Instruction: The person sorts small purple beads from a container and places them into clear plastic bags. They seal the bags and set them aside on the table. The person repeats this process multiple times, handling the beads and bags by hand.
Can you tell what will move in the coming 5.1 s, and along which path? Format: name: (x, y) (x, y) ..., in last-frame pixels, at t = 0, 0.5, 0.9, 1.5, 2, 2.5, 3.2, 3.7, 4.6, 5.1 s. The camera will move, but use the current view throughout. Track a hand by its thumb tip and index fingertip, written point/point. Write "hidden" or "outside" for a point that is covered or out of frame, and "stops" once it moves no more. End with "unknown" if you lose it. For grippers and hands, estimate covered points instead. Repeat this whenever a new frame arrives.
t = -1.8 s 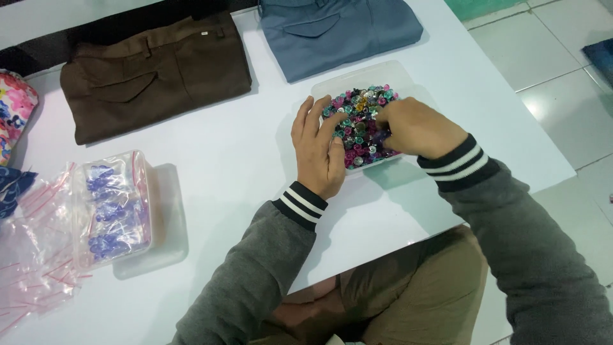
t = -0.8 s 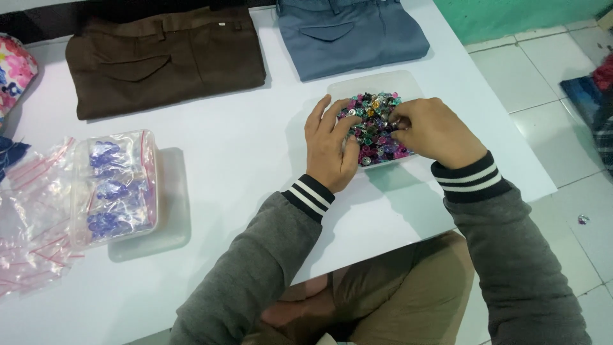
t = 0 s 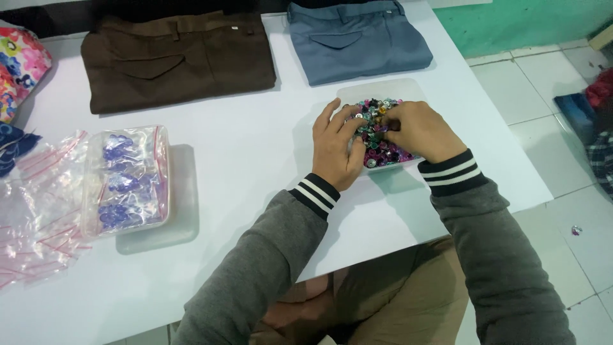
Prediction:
small purple bead: hidden hidden hidden (369, 116) (361, 112) (361, 123) (365, 121) (362, 119) (253, 140) (253, 145)
small purple bead: hidden hidden hidden hidden hidden hidden (384, 121) (381, 114) (273, 141) (268, 143)
left hand: (357, 139)/(367, 124) (358, 138)/(367, 125) (359, 138)/(368, 124) (374, 131)/(367, 116) (361, 121)/(360, 108) (362, 125)/(365, 116) (361, 123)/(364, 117) (360, 123)/(364, 114) (256, 141)/(256, 136) (249, 152)/(252, 136)
right hand: (391, 134)/(388, 124) (391, 136)/(388, 124) (404, 127)/(400, 113) (374, 121)/(373, 121) (367, 115)/(363, 115) (397, 131)/(394, 122) (390, 125)/(388, 124) (387, 116)/(385, 112) (282, 145)/(274, 137) (275, 148)/(268, 136)

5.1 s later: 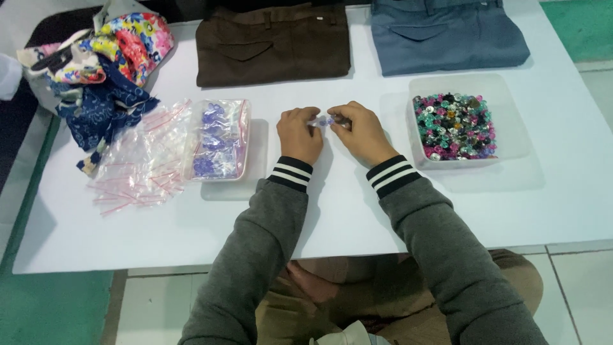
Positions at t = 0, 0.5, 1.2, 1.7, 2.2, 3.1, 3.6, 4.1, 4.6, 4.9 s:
left hand: (313, 128)/(317, 114) (309, 127)/(320, 137) (392, 122)/(410, 109) (417, 115)/(425, 127) (420, 122)/(427, 123) (417, 121)/(423, 127) stops
right hand: (336, 126)/(331, 114) (340, 145)/(337, 140) (431, 158)/(418, 165) (438, 98)/(449, 144) (481, 74)/(466, 103) (456, 92)/(452, 130) (450, 95)/(446, 122) (471, 90)/(457, 99) (454, 123)/(448, 115) (468, 105)/(461, 103)

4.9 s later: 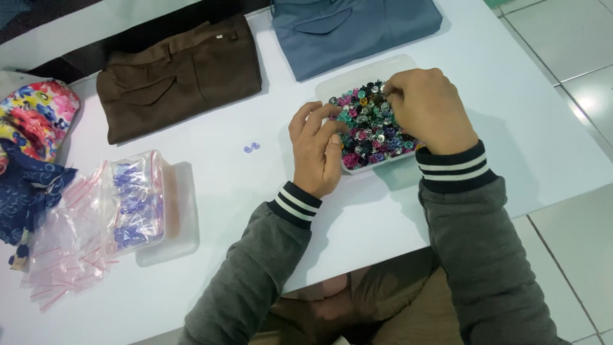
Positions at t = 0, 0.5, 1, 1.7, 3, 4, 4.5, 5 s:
small purple bead: hidden hidden hidden (365, 90) (355, 97) (351, 94) (343, 91) (255, 155)
small purple bead: hidden hidden hidden hidden hidden (370, 89) (361, 84) (309, 120)
left hand: (335, 135)/(347, 137) (336, 137)/(348, 137) (339, 137)/(350, 137) (363, 108)/(360, 87) (352, 107)/(357, 95) (350, 104)/(353, 90) (345, 93)/(342, 85) (255, 157)/(252, 154)
right hand: (395, 95)/(390, 93) (393, 108)/(384, 98) (390, 101)/(377, 84) (373, 94)/(364, 69) (380, 88)/(370, 77) (376, 95)/(370, 86) (366, 89)/(359, 81) (302, 122)/(298, 116)

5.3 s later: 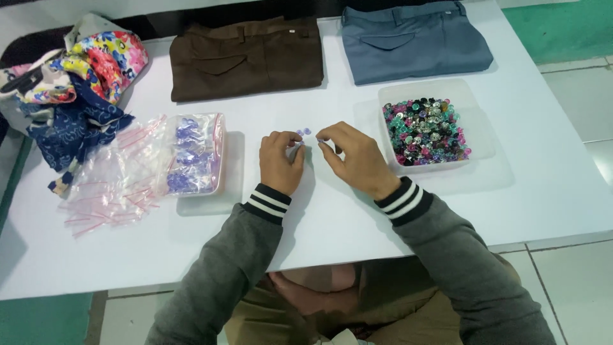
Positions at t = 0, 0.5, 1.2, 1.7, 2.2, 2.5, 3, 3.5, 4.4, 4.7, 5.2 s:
left hand: (300, 148)/(299, 141) (303, 145)/(303, 138) (300, 138)/(296, 143) (332, 159)/(325, 178) (406, 149)/(410, 139) (394, 132)/(402, 136) (396, 129)/(401, 137) (396, 128)/(403, 134) (396, 127)/(404, 134) (397, 130)/(404, 131) (402, 117)/(410, 123)
right hand: (323, 143)/(317, 138) (317, 143)/(313, 138) (313, 143)/(318, 149) (346, 144)/(352, 160) (440, 98)/(416, 123) (412, 109)/(410, 142) (453, 91)/(449, 122) (426, 130)/(419, 131) (442, 114)/(424, 115) (445, 110)/(429, 100) (426, 126)/(422, 120)

